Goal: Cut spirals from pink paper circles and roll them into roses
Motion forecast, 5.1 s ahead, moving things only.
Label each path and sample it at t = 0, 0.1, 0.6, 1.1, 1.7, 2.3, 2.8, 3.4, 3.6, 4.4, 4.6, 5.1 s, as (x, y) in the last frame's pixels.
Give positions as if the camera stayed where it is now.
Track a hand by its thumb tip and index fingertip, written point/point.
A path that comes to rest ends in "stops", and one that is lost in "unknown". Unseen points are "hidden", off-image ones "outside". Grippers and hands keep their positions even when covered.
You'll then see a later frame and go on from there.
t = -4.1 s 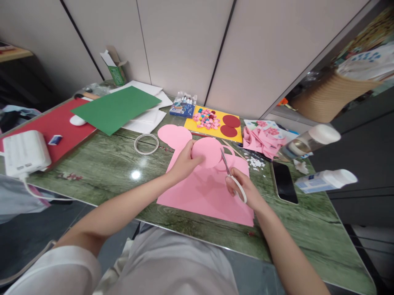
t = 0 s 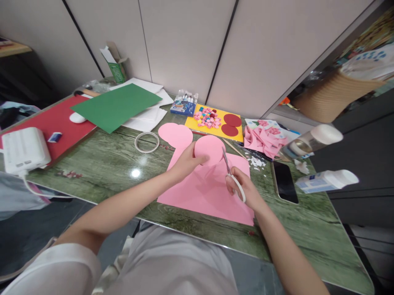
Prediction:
left hand: (209, 157)/(209, 146) (208, 156)/(209, 147) (209, 158)/(211, 147) (207, 157)/(209, 148) (206, 159)/(210, 151) (205, 157)/(205, 154) stops

